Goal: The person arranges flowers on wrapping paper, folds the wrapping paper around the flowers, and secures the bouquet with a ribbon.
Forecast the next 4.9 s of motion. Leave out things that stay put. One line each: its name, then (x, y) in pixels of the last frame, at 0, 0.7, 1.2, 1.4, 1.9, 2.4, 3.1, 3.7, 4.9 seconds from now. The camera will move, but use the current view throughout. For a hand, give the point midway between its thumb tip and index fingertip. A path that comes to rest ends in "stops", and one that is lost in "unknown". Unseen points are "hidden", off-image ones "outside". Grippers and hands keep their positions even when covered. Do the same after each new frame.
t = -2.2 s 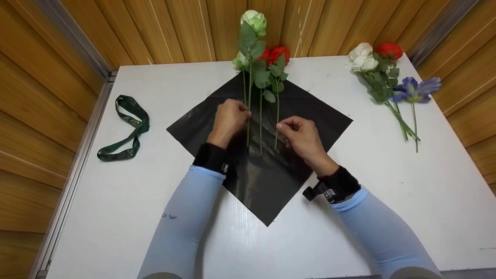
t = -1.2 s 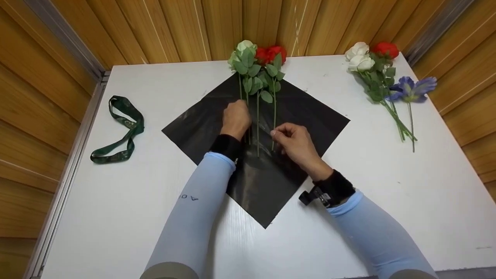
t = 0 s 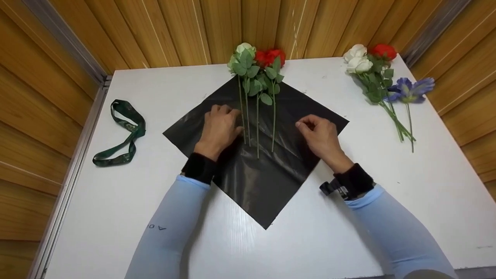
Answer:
red rose: (384, 81) (384, 81) (384, 81) (384, 81) (381, 87) (379, 94) (386, 87) (366, 63) (266, 82)
left hand: (245, 122) (244, 143) stops
right hand: (302, 126) (359, 120) (397, 115) (401, 118) (392, 132) (392, 136) (398, 127) (368, 106) (275, 122)

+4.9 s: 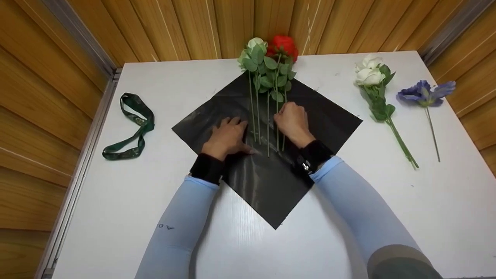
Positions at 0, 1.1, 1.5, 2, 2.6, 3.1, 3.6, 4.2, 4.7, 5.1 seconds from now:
white rose: (382, 108) (382, 108) (382, 108) (382, 108) (382, 108) (382, 108) (387, 111) (383, 104) (383, 94) (378, 79)
right hand: (286, 120) (283, 119) (284, 118) (303, 110) (333, 112) (375, 119) (402, 137) (410, 135) (401, 126) (387, 113)

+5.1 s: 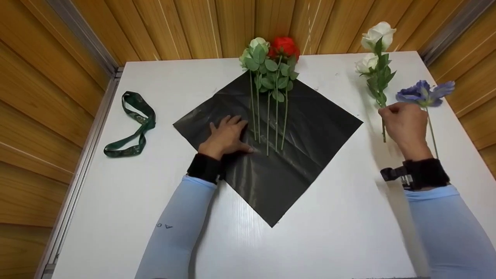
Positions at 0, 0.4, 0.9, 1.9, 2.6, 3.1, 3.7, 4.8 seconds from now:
white rose: (381, 76) (359, 62) (285, 77) (269, 86) stops
right hand: (388, 112) (357, 106) (287, 113) (275, 113) (274, 115) (298, 114) (344, 114) (403, 138)

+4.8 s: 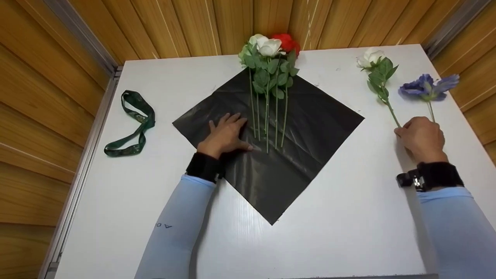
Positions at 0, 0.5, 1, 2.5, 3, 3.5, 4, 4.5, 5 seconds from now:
white rose: (384, 92) (382, 92) (383, 92) (294, 64) (269, 69) (243, 71) (249, 79) stops
right hand: (406, 133) (407, 136) (410, 137) (304, 117) (279, 124) (296, 126) (302, 129) (300, 130) (298, 132)

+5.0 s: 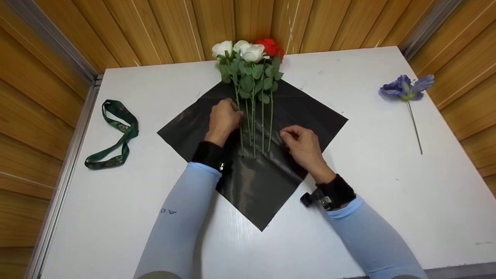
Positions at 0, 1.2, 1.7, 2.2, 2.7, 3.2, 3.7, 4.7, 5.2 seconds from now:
left hand: (244, 114) (244, 120) (242, 117) (242, 122) (239, 113) (243, 114) (236, 122) unknown
right hand: (284, 136) (284, 137) (282, 138) (282, 139) (281, 140) (281, 140) (286, 136) (369, 121) (406, 127)

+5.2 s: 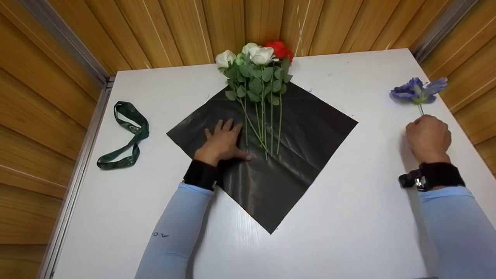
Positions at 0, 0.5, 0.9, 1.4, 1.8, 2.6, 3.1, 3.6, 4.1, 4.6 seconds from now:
purple iris: (420, 104) (420, 103) (414, 103) (382, 80) (323, 63) (272, 65) stops
right hand: (419, 130) (433, 141) (426, 143) (391, 119) (332, 104) (278, 96) (277, 101) (278, 99) (279, 110) (297, 149)

